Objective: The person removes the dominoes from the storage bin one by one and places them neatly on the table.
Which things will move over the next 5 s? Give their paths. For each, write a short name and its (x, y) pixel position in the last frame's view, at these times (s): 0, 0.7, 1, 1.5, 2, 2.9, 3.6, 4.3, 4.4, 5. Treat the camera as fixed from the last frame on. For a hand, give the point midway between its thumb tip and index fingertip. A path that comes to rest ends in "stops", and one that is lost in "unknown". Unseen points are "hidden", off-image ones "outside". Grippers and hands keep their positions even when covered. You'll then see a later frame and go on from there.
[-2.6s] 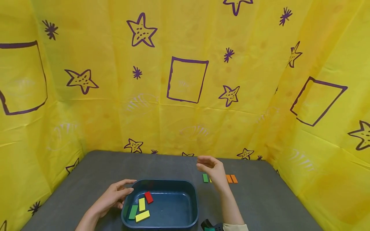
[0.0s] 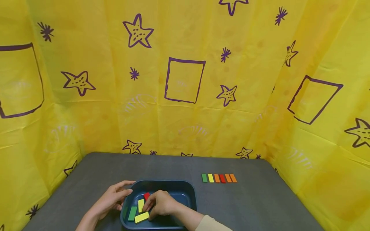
yellow domino: (142, 218) (141, 216) (142, 216) (141, 208) (149, 195) (181, 175) (205, 167) (231, 167) (232, 168) (238, 177)
right hand: (143, 219) (142, 219) (142, 219) (142, 211) (149, 198) (182, 178) (206, 171) (233, 171) (234, 173) (241, 180)

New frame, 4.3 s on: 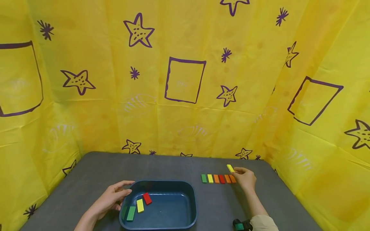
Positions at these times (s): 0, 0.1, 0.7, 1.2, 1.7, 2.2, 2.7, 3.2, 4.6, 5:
yellow domino: (231, 168) (232, 169) (238, 177) stops
right hand: (233, 172) (234, 173) (240, 181) (240, 182) (240, 182) (240, 182) (234, 176) (221, 171) (176, 177) (160, 184)

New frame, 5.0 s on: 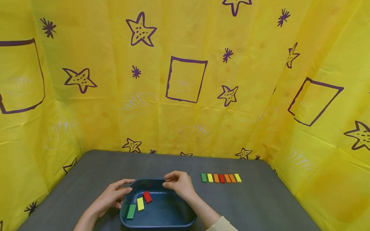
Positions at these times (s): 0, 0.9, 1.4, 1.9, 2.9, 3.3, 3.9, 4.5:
red domino: (147, 197) (147, 197) (147, 196) (147, 197) (148, 187) (155, 182) (178, 173) (204, 166)
right hand: (161, 183) (145, 198) (145, 202) (145, 204) (149, 193) (157, 188) (178, 179) (204, 172)

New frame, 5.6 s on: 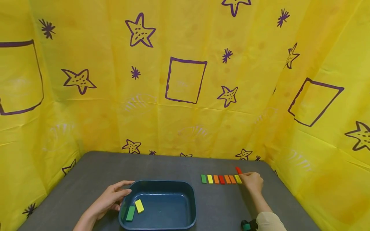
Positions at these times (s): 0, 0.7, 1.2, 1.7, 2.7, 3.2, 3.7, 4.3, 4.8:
red domino: (239, 171) (243, 177) stops
right hand: (241, 178) (246, 184) (246, 185) (245, 186) (246, 186) (235, 177) (221, 175) (200, 175) (187, 177)

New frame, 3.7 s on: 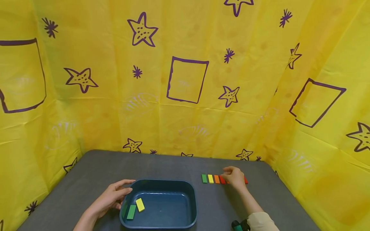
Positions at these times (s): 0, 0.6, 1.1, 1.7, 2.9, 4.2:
right hand: (222, 175) (201, 175) (188, 176) (172, 180) (134, 196) (136, 208)

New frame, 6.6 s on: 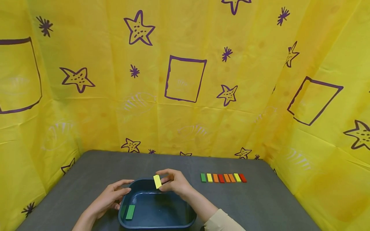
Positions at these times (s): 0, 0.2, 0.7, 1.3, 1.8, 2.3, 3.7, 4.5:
yellow domino: (157, 182) (163, 178) (177, 171) (190, 168) (206, 166) (221, 167) (250, 176) (248, 177)
right hand: (155, 183) (161, 179) (175, 172) (190, 173) (206, 171) (222, 173) (250, 182) (251, 182)

